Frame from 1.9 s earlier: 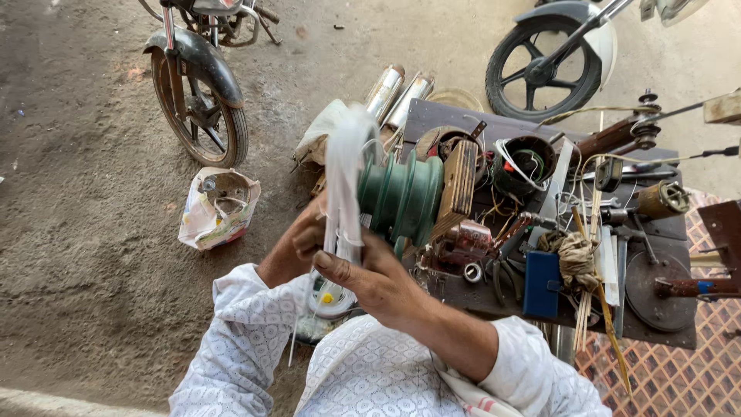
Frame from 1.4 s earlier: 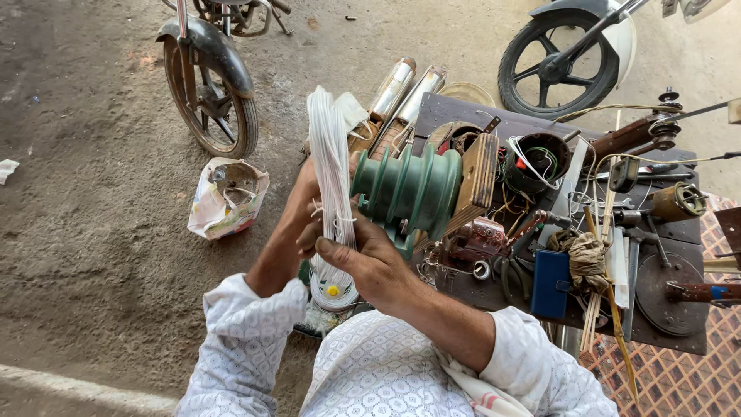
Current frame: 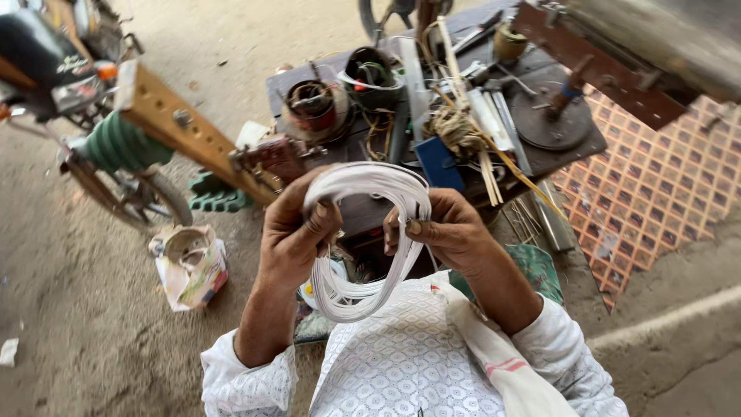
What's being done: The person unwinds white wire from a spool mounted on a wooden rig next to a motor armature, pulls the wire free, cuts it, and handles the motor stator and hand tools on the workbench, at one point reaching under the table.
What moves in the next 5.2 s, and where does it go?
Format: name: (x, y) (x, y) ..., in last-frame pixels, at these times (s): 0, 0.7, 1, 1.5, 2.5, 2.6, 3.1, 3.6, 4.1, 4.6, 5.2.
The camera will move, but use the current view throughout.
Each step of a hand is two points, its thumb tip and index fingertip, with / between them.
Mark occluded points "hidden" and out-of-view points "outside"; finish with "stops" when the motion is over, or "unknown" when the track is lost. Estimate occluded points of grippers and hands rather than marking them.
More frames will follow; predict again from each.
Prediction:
large white wire coil: (366, 237) (403, 249) (378, 232) (390, 263) (396, 247) (397, 247) (397, 241) (382, 230) (382, 239) (379, 217) (429, 217)
left hand: (322, 208)/(332, 171) (373, 212)/(394, 179) (322, 193)/(341, 169) (358, 235)/(379, 205) (396, 217)/(411, 188) (396, 215)/(409, 187) (392, 209)/(403, 183) (348, 197)/(358, 167) (355, 211)/(364, 175) (339, 202)/(352, 169) (392, 194)/(405, 155)
right hand: (412, 229)/(393, 222) (462, 255)/(428, 211) (427, 275)/(410, 259) (453, 259)/(425, 222) (482, 231)/(467, 205) (479, 233)/(463, 207) (458, 231)/(461, 173) (459, 220)/(467, 216) (464, 234)/(475, 220) (466, 245)/(473, 185) (465, 205)/(457, 195)

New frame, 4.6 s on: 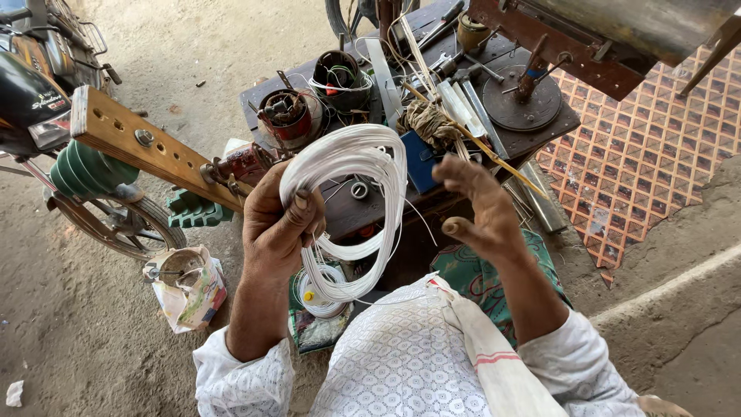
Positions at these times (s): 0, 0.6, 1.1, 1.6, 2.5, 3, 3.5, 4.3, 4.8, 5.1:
large white wire coil: (347, 208) (398, 205) (405, 172) (443, 161) (434, 187) (487, 142) (516, 79) (513, 68) stops
left hand: (306, 198)/(317, 165) (357, 185)/(367, 147) (376, 145)/(391, 140) (390, 178)/(408, 175) (388, 187)/(396, 173) (435, 105)/(443, 89) (475, 29)/(483, 22) (479, 135)/(468, 122) (276, 187)/(281, 183) (170, 200)/(167, 189)
right hand: (435, 227)/(438, 170) (431, 189)/(423, 181) (458, 148)/(432, 144) (461, 148)/(458, 127) (482, 189)/(492, 194) (536, 146)/(542, 135) (566, 83)/(574, 70) (562, 115)/(574, 117) (330, 113)/(332, 105) (275, 141)/(278, 135)

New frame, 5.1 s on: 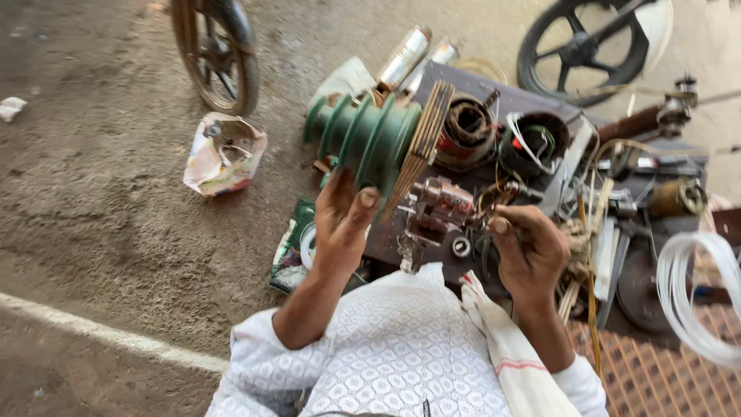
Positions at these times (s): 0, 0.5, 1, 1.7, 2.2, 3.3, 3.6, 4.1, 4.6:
wooden winding arm with green stepped spool: (417, 145) (398, 147) (386, 139) (401, 131) (407, 132) (403, 138) (397, 146) (398, 142) (401, 148)
pliers with dark handles: (497, 250) (497, 250) (497, 247) (614, 213) (508, 168) (498, 168) (497, 174) (492, 178) (491, 178)
left hand: (368, 194)/(363, 166) (345, 172)/(361, 153) (346, 184)/(354, 182) (416, 173)/(414, 167) (424, 164)/(419, 161) (423, 174)/(414, 166) (417, 181)/(409, 169) (420, 180)/(413, 173) (417, 187)/(414, 181)
right hand: (500, 218)/(503, 211) (495, 274)/(494, 277) (472, 257)/(493, 252) (567, 220)/(576, 199) (512, 200)/(519, 153) (508, 190)/(507, 159) (497, 207)/(505, 182) (494, 212)/(495, 178) (501, 190)/(516, 171)

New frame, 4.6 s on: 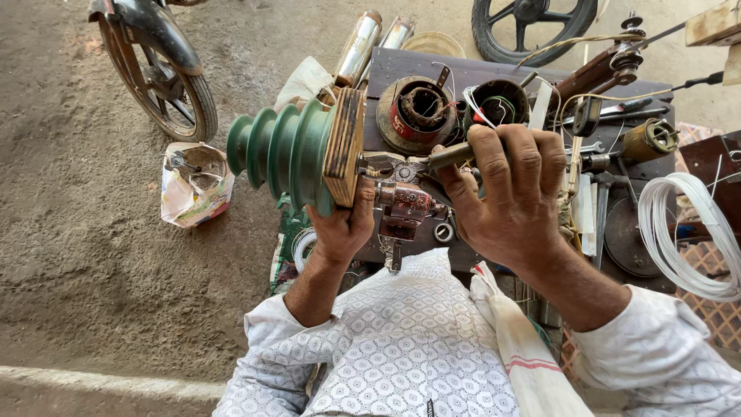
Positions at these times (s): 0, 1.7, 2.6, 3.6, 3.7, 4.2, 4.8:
wooden winding arm with green stepped spool: (343, 148) (351, 178) (351, 178) hidden hidden hidden hidden
pliers with dark handles: (426, 166) (473, 197) stops
left hand: (367, 184)/(363, 179) (302, 141)/(276, 135) unknown
right hand: (446, 173)/(455, 152) (530, 250)/(541, 245) (563, 298)/(592, 275) (575, 278)/(584, 269) (628, 304)/(636, 301) (723, 312)/outside (647, 297)/(713, 284)

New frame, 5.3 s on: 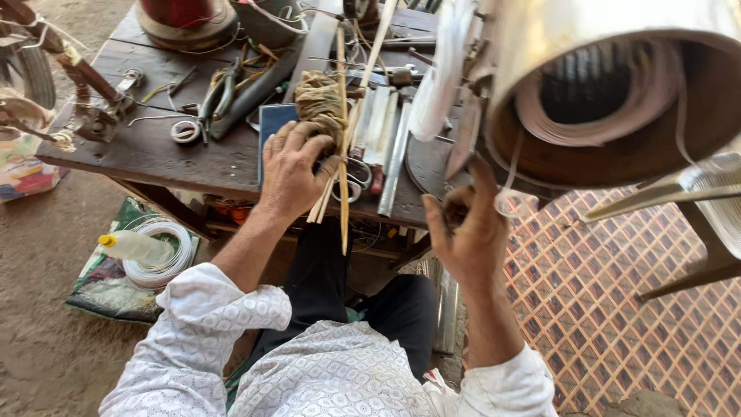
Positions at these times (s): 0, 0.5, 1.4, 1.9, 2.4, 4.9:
phone in blue flip case: (274, 133) (269, 124) (165, 122) stops
steel motor stator on swivel stand: (614, 81) (588, 69) (639, 127) (649, 140) (602, 97) hidden
crumpled brown rag: (321, 104) (321, 104) (322, 120) (313, 113) stops
left hand: (338, 163)/(327, 143) (285, 165)/(270, 110) (340, 121)/(335, 83) (672, 90)/(716, 26) (541, 93)/(552, 45) (253, 161)/(248, 154)
right hand: (427, 196)/(471, 159) (443, 198)/(499, 174) (433, 212)/(479, 183) (589, 202)/(594, 211) (729, 167)/outside unknown

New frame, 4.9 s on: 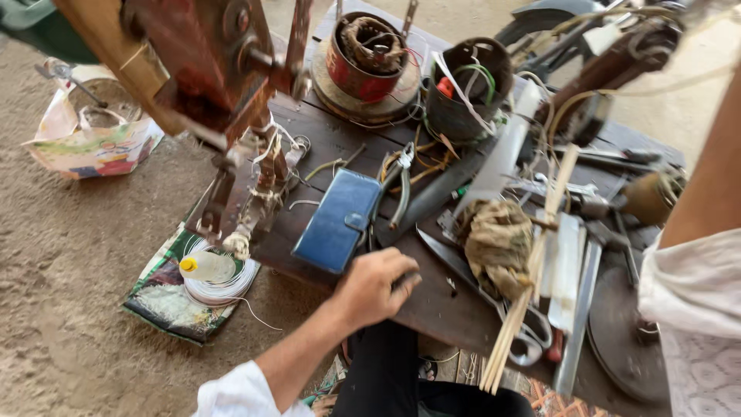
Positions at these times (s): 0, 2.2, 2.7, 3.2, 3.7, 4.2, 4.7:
pointed bamboo stick: hidden hidden outside (606, 105) (604, 245) (531, 211) (621, 288)
left hand: (413, 276)/(409, 266) (410, 247)/(406, 237) (402, 265)/(399, 259) (407, 268)/(393, 258) (411, 252)/(398, 241) (414, 250)/(400, 240) (402, 240)/(391, 234)

